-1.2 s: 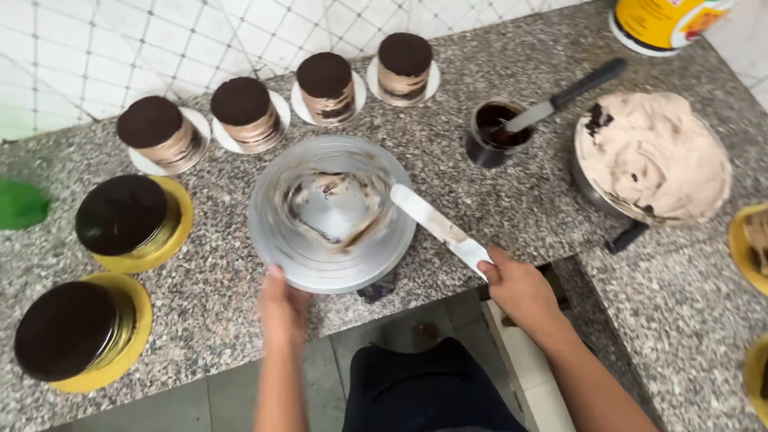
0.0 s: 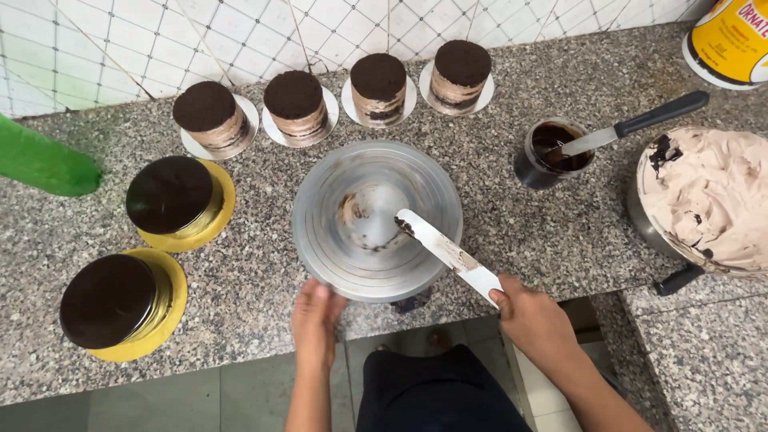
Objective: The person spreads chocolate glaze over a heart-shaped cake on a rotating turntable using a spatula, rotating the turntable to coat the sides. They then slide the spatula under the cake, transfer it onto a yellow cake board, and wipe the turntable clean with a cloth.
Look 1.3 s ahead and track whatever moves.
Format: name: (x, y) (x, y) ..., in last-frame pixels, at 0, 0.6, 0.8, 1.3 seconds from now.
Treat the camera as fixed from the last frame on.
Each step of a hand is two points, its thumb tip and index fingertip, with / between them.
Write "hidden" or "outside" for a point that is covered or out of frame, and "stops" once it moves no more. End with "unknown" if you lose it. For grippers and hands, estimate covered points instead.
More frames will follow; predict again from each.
long metal icing spatula: (456, 259) (449, 252) (435, 257) (456, 235)
left hand: (350, 290)/(344, 279) (410, 330)/(403, 309) (372, 303)/(368, 302) (315, 288)/(319, 277)
right hand: (495, 293)/(500, 282) (487, 288)/(494, 276) (476, 287)/(479, 274) (483, 269)/(486, 258)

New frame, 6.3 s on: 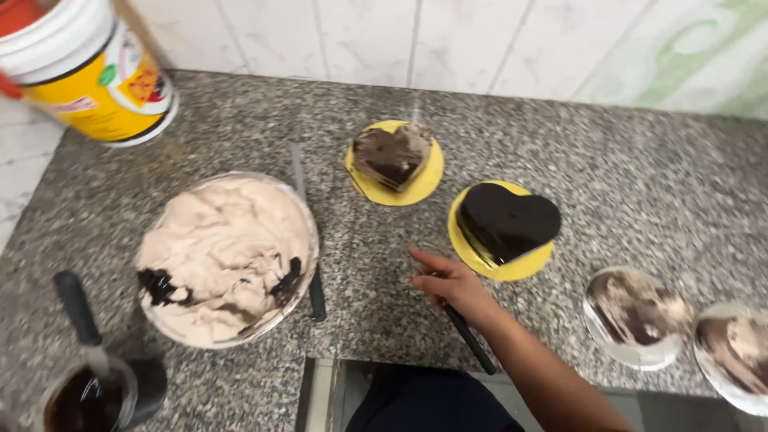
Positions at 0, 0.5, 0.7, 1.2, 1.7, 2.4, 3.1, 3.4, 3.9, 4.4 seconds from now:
long metal icing spatula: (446, 307) (346, 385) (275, 421) (387, 424) (299, 382) (373, 403) outside outside outside outside
right hand: (417, 282)/(413, 253) (406, 412)/(379, 383) outside/(315, 419) outside/(415, 426) (331, 403)/(346, 418) (413, 412)/(429, 402) outside outside outside outside

